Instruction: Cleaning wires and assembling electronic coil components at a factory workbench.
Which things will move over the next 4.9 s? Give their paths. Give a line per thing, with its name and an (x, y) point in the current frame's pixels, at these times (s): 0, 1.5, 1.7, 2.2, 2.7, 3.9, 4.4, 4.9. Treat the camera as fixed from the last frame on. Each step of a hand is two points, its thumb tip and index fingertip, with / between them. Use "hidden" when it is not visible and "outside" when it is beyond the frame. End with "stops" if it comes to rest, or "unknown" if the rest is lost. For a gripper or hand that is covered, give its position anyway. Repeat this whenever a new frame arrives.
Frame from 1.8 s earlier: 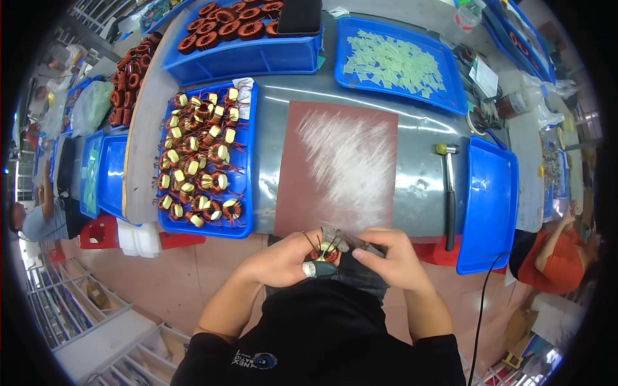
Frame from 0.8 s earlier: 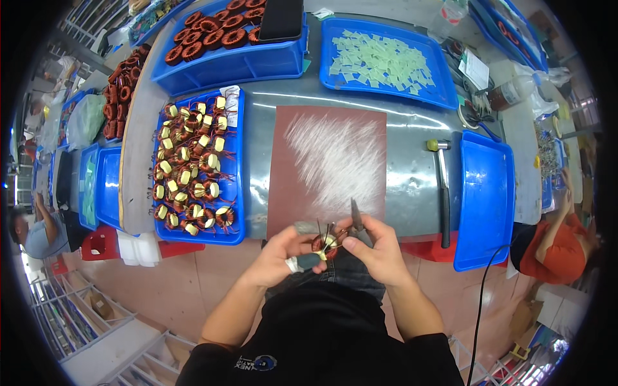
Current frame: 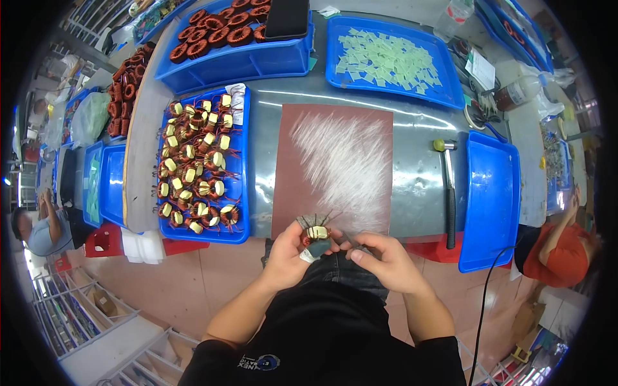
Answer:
left hand: (328, 245)/(327, 223) (328, 252)/(330, 238) stops
right hand: (351, 256)/(344, 248) (351, 261)/(342, 263) (354, 262)/(344, 264) (355, 260)/(348, 269) (355, 261)/(346, 267) (356, 263)/(347, 269) (359, 267)/(351, 270) (352, 265)/(347, 262)

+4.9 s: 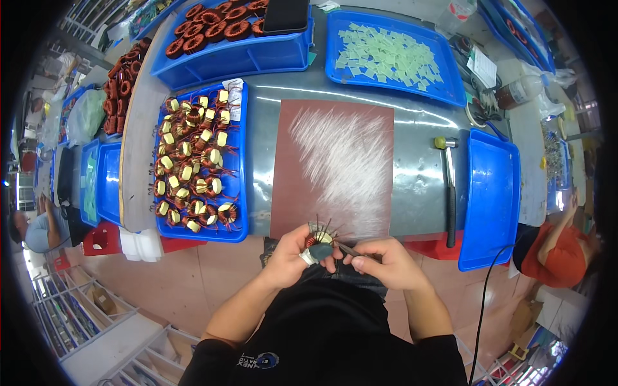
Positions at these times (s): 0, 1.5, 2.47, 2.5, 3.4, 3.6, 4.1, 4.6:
copper wire coil with yellow tape: (321, 240) (321, 233) (321, 240) (321, 241) (326, 247) (324, 241) (330, 245) (331, 249)
dark needle-nose pliers: (354, 253) (374, 235) (368, 256) (368, 257) (357, 257) (358, 250) (365, 229) (360, 222)
left hand: (328, 248)/(331, 240) (330, 238)/(329, 231) (332, 252)/(332, 233) (333, 252)/(332, 233) (337, 260)/(337, 245) (336, 249)/(335, 244) (341, 253)/(342, 243) (343, 258)/(345, 242)
right hand: (352, 263)/(347, 261) (351, 249)/(364, 228) (364, 265)/(360, 249) (364, 267)/(359, 251) (356, 268)/(354, 263) (355, 255)/(362, 245) (353, 248)/(361, 224) (345, 237)/(348, 220)

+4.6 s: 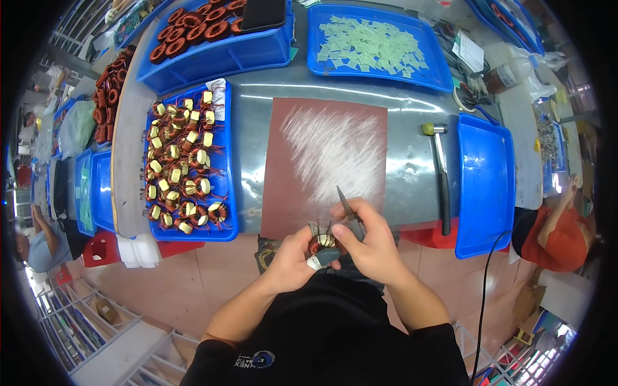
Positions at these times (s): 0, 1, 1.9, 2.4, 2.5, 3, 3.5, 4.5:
copper wire coil with yellow tape: (323, 243) (313, 233) (309, 226) (317, 234) (318, 234) stops
dark needle-nose pliers: (351, 214) (367, 243) (344, 242) (356, 243) (360, 243) (372, 248) (352, 251) (351, 249)
left hand: (335, 252)/(336, 235) (323, 245)/(327, 225) (308, 236)/(311, 210) (322, 245)/(319, 226) (323, 245)/(321, 229) (325, 247)/(327, 232) (328, 249)/(328, 229) (325, 245)/(330, 241)
right hand: (336, 230)/(337, 213) (360, 251)/(357, 236) (347, 253)/(351, 239) (355, 254)/(355, 237) (358, 254)/(359, 236) (368, 255)/(367, 243) (354, 261)/(348, 263) (350, 259)/(350, 254)

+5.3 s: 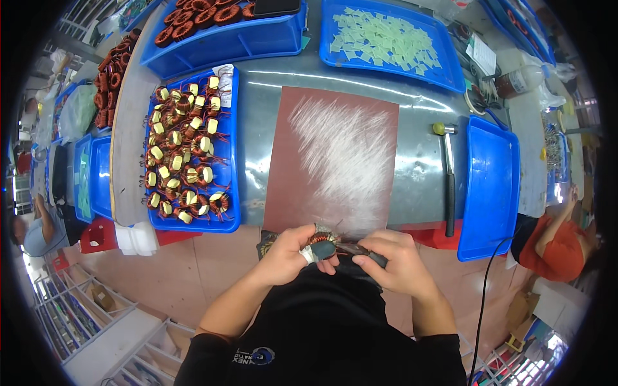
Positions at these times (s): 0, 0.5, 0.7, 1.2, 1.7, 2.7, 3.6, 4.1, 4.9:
copper wire coil with yellow tape: (323, 240) (322, 239) (325, 247) (328, 250) (327, 254) (328, 236) (337, 239) (335, 220) (335, 227)
dark needle-nose pliers: (362, 251) (373, 248) (369, 254) (365, 254) (361, 259) (379, 228) (367, 206) (392, 201) (383, 230)
left hand: (328, 245)/(333, 247) (327, 243)/(326, 239) (331, 255)/(333, 249) (337, 259)/(336, 256) (332, 263)/(334, 263) (335, 248)/(339, 230) (345, 248)/(349, 231) (341, 229)/(347, 209) (341, 234)/(345, 217)
right hand: (355, 260)/(362, 247) (366, 257)/(368, 243) (368, 265)/(364, 256) (362, 266)/(361, 258) (363, 270)/(363, 258) (357, 254)/(370, 225) (344, 228)/(354, 213) (374, 212)/(378, 195) (385, 241)/(386, 224)

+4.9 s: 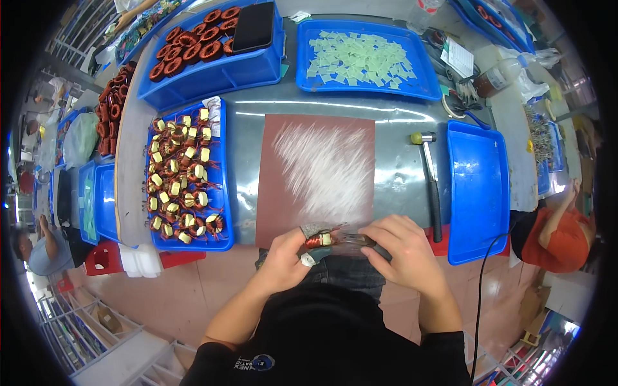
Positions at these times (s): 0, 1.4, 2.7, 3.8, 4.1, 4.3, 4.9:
copper wire coil with yellow tape: (320, 240) (320, 242) (318, 242) (321, 237) (326, 243) (326, 242) (345, 231)
dark needle-nose pliers: (364, 240) (366, 240) (369, 238) (376, 236) (365, 220) (362, 219) (380, 217)
left hand: (325, 247)/(329, 231) (327, 250)/(333, 231) (325, 248)/(331, 234) (326, 240)/(331, 227) (329, 248)/(337, 229) (331, 250)/(337, 230) (346, 246)/(337, 226)
right hand: (368, 250)/(366, 234) (365, 248)/(364, 233) (366, 247)/(368, 233) (357, 245)/(364, 228) (342, 240)/(351, 220) (341, 239)/(348, 222) (360, 228)/(365, 210)

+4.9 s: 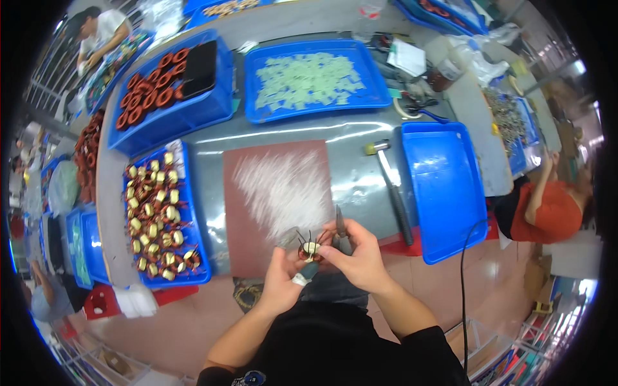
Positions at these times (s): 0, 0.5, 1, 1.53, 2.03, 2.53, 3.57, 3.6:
copper wire coil with yellow tape: (311, 251) (415, 137) (409, 130) stops
dark needle-nose pliers: (342, 233) (432, 141) (433, 136) (330, 186) (335, 187) (340, 193) (295, 237) (298, 237)
copper wire coil with yellow tape: hidden hidden hidden hidden hidden (138, 266) (261, 254) (264, 254)
left hand: (316, 265)/(304, 247) (299, 259)/(288, 235) (281, 273)/(277, 265) (195, 276)/(183, 264) (164, 252)/(157, 244) (144, 258)/(138, 251) (238, 255)/(241, 248) (241, 256)/(243, 249)
right hand: (324, 246)/(326, 228) (416, 137)/(426, 134) (433, 131)/(431, 126) (332, 197)/(327, 179) (334, 197)/(332, 181) (337, 204)/(337, 187) (276, 263)/(278, 243) (277, 263)/(280, 244)

